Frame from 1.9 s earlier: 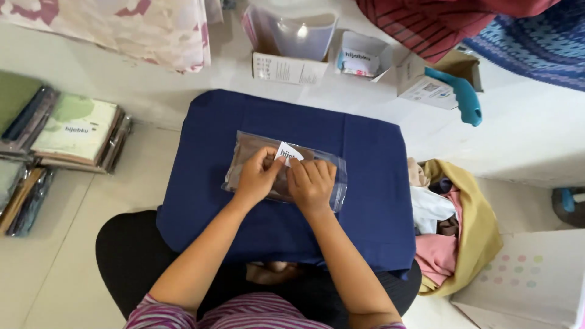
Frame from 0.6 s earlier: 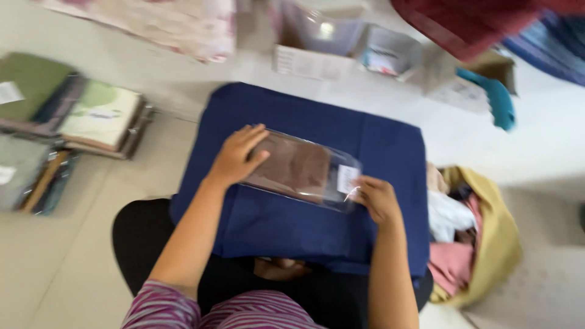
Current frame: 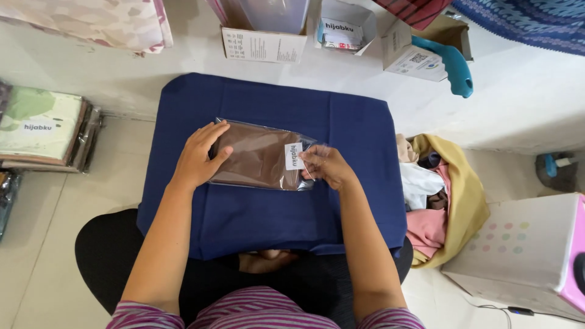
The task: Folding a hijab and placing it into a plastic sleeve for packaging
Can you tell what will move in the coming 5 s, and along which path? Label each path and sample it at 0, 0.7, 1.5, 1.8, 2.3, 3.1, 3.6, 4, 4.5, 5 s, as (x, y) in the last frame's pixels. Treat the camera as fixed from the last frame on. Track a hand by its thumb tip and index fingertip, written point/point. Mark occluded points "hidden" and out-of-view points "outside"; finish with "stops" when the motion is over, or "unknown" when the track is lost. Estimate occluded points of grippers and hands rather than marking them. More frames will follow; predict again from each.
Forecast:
white hijabku label card: (294, 156) (287, 157) (287, 156) (282, 153) (282, 153) (273, 155) stops
right hand: (299, 154)/(304, 158) (296, 161)/(298, 155) (293, 157)/(295, 155) (291, 156)/(291, 151) (287, 153)/(288, 152) (277, 152)/(281, 155) (294, 156)/(285, 148) (292, 153)/(288, 137) (282, 160)/(281, 152) (281, 167)/(280, 148)

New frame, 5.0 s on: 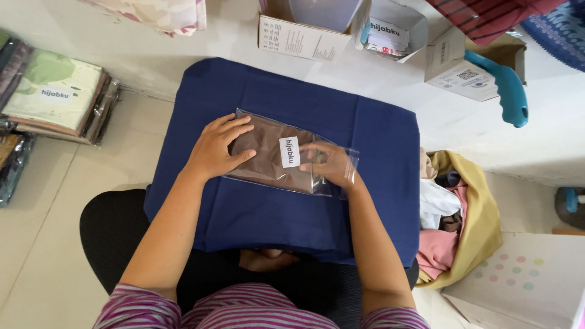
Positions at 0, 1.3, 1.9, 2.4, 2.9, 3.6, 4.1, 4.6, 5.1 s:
white hijabku label card: (290, 152) (286, 150) (283, 149) (280, 150) stops
left hand: (255, 153)/(252, 129) (256, 152)/(254, 129) (257, 152)/(254, 129) (257, 152)/(254, 129) (257, 152)/(254, 129) (257, 152)/(254, 129) (256, 152)/(255, 129) (256, 153)/(253, 127) (266, 145)/(263, 117)
right hand: (299, 169)/(300, 148) (299, 162)/(302, 150) (298, 159)/(293, 157) (290, 164)/(288, 153) (294, 159)/(291, 149) (293, 161)/(291, 157) (291, 162)/(290, 159) (310, 158)/(304, 157) (354, 157)/(356, 152)

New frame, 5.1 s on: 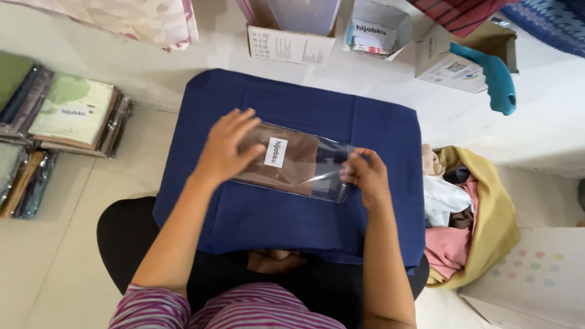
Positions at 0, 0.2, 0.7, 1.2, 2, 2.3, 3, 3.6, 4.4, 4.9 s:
white hijabku label card: (275, 153) (275, 153) (275, 153) (275, 153) (275, 153) (274, 147) (273, 129) hidden hidden hidden
brown hijab in clear plastic sleeve: (284, 160) (285, 160) (284, 159) (284, 159) (282, 157) (286, 155) (283, 118) (281, 147) (280, 164) (280, 164)
left hand: (264, 148)/(259, 121) (283, 164)/(279, 132) (282, 165)/(276, 134) (275, 160)/(277, 132) (312, 146)/(312, 129) (320, 145)/(318, 133) (278, 59)/(269, 63) (255, 178)/(245, 176) (277, 141)/(273, 116) (277, 140)/(274, 117)
right hand: (353, 157)/(355, 151) (346, 162)/(357, 153) (300, 148)/(299, 130) (279, 155)/(288, 131) (348, 200)/(347, 189) (334, 205)/(342, 199) (344, 95)/(346, 90) (321, 178)/(318, 179) (284, 146)/(294, 121) (282, 145)/(290, 120)

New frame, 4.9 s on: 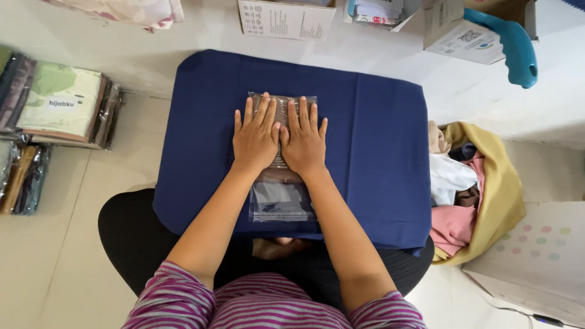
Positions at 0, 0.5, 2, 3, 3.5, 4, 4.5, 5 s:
brown hijab in clear plastic sleeve: (282, 149) (282, 149) (282, 149) (283, 147) (282, 138) stops
left hand: (278, 124)/(273, 100) (278, 126)/(273, 101) (282, 133)/(275, 108) (251, 193)/(252, 188) (248, 177)/(247, 176) (253, 164)/(248, 169) (251, 167)/(244, 169) (293, 137)/(287, 113)
right hand: (283, 130)/(291, 103) (282, 129)/(290, 104) (283, 132)/(291, 104) (319, 191)/(311, 190) (319, 174)/(315, 169) (322, 162)/(318, 168) (320, 159)/(319, 166) (320, 160)/(322, 164)

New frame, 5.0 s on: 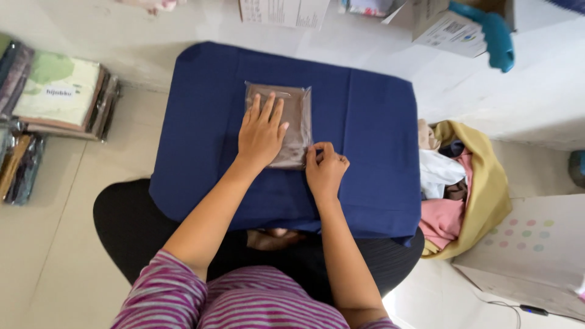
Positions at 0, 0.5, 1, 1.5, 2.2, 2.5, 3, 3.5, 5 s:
left hand: (286, 124)/(281, 101) (275, 119)/(273, 93) stops
right hand: (313, 148)/(314, 152) (278, 116)/(289, 92) stops

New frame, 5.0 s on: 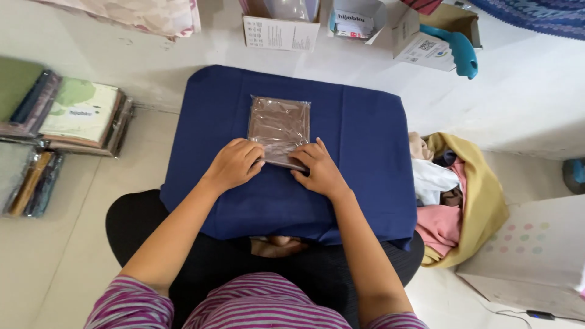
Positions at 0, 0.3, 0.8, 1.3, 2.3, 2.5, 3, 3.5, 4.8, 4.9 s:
white hijabku label card: hidden hidden (294, 152) hidden hidden hidden (295, 150) (291, 150) (67, 101) (72, 102)
brown hijab in clear plastic sleeve: (279, 132) (287, 135) (296, 156) (295, 154) (295, 154) (295, 154) (295, 154) (294, 153) (82, 108) (85, 110)
left hand: (265, 162)/(260, 158) (268, 138)/(264, 137) (278, 129)/(267, 111) (296, 137)/(292, 114) (294, 138)/(288, 118) (294, 138)/(288, 118) (291, 129)/(282, 109) (281, 131)/(278, 119) (18, 161)/(37, 144) (18, 150)/(39, 137)
right hand: (292, 173)/(290, 157) (309, 145)/(314, 136) (322, 130)/(334, 123) (300, 137)/(306, 115) (298, 137)/(302, 117) (298, 138)/(301, 117) (321, 129)/(326, 114) (312, 153)/(332, 127) (88, 93)/(94, 94) (91, 95)/(97, 98)

